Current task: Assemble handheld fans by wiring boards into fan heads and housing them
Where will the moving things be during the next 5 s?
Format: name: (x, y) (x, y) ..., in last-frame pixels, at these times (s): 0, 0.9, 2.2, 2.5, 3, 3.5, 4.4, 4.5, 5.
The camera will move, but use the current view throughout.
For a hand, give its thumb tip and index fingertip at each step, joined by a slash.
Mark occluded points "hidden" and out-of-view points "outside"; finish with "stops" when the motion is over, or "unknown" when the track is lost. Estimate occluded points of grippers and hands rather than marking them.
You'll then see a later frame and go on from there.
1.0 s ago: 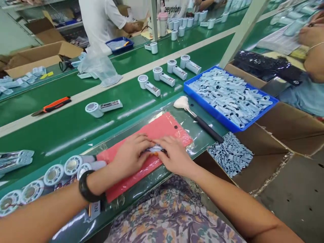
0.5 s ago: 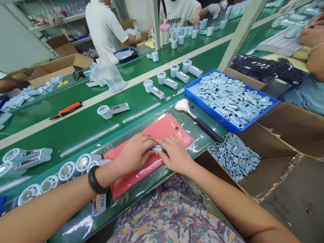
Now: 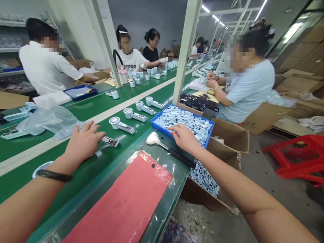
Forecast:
light blue handheld fan body: (103, 139) (125, 126) stops
light blue handheld fan body: (45, 169) (83, 180) (120, 205) (122, 202) (120, 203) (122, 206) (127, 218) (131, 215) (91, 147)
small light blue handle cover: hidden (147, 174) (130, 193) (131, 193) (131, 195) (131, 197) (134, 207) (137, 207) hidden
left hand: (98, 136)/(104, 137) (75, 187)/(77, 179) (124, 198)/(127, 196) (122, 199)/(128, 198) (122, 201)/(126, 198) (124, 204)/(126, 203) (128, 217)/(135, 211) (129, 217)/(136, 209) (84, 145)/(95, 142)
right hand: (172, 132)/(168, 131) (154, 163)/(140, 169) (132, 196)/(134, 194) (139, 193)/(135, 195) (137, 194)/(133, 196) (137, 198)/(134, 199) (137, 214)/(129, 202) (137, 216)/(129, 201) (180, 124)/(177, 122)

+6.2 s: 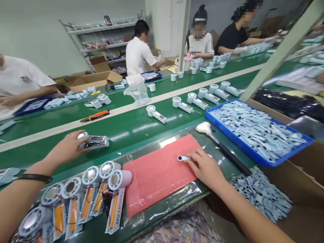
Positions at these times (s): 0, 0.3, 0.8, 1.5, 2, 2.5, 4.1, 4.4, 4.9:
light blue handheld fan body: (92, 141) (157, 152) (168, 161) (169, 160) (173, 170) (174, 175) (158, 115) stops
light blue handheld fan body: (90, 146) (90, 146) (90, 146) (90, 146) (90, 146) (90, 146) (120, 128) (165, 154) (170, 159)
small light blue handle cover: (184, 159) (191, 150) (171, 160) (172, 160) (174, 168) (174, 173) hidden hidden hidden
small light blue handle cover: hidden hidden hidden hidden hidden hidden (190, 153) (192, 149) (173, 157)
left hand: (86, 145)/(88, 144) (148, 154)/(148, 150) (171, 162)/(171, 159) (169, 160)/(172, 160) (171, 174)/(173, 168) (168, 175)/(173, 171) (124, 130)/(118, 129) (156, 154)/(156, 151) (173, 161)/(171, 160)
right hand: (188, 160)/(186, 160) (196, 155)/(191, 152) (175, 163)/(175, 162) (175, 161)/(174, 164) (176, 174)/(170, 165) (177, 176)/(170, 167) (187, 158)/(188, 151) (193, 154)/(191, 152) (174, 161)/(174, 159)

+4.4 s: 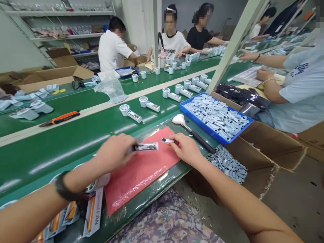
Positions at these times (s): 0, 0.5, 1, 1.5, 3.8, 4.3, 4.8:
light blue handheld fan body: (139, 147) (145, 150) (151, 158) (149, 160) (133, 108) stops
light blue handheld fan body: hidden hidden hidden hidden hidden (131, 156) (141, 155)
small light blue handle cover: (168, 140) (151, 151) (153, 158) (153, 158) hidden hidden hidden
small light blue handle cover: hidden hidden hidden hidden (164, 138) (164, 143) (153, 151)
left hand: (133, 150)/(133, 147) (149, 153)/(149, 153) unknown
right hand: (169, 144)/(168, 143) (151, 154)/(152, 152) (152, 164)/(148, 153) (156, 162)/(150, 157) (166, 136)/(164, 137) (165, 145)/(164, 141) (158, 152)/(154, 151)

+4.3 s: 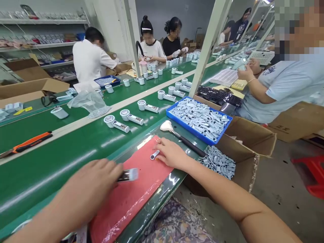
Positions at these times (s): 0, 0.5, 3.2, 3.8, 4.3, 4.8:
light blue handheld fan body: (120, 175) (132, 171) (112, 127) stops
light blue handheld fan body: hidden outside outside (134, 176) (130, 180) (138, 188)
small light blue handle cover: (155, 155) (144, 166) hidden hidden hidden hidden
small light blue handle cover: hidden hidden (163, 127) (153, 153) (144, 170) (147, 179)
left hand: (117, 176)/(123, 180) (139, 175)/(139, 165) outside (131, 180)/(128, 176) (139, 177)/(142, 175) (145, 187)/(147, 180)
right hand: (157, 157)/(155, 152) (149, 167)/(145, 166) (165, 126)/(164, 127) (155, 155)/(152, 154) (146, 172)/(147, 174) (151, 183)/(143, 176)

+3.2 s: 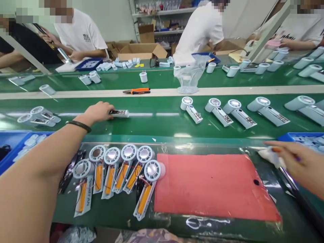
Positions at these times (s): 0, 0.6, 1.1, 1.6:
light blue handheld fan body: (114, 113) (223, 185) (228, 192) (229, 206)
small light blue handle cover: (263, 148) (234, 168) (221, 181) (221, 193)
left hand: (116, 114)/(113, 114) (205, 178)/(204, 172) (214, 184)/(216, 183) (219, 200)/(223, 195)
right hand: (273, 150)/(263, 147) (237, 173)/(231, 168) (226, 186)/(221, 186) (223, 199)/(213, 183)

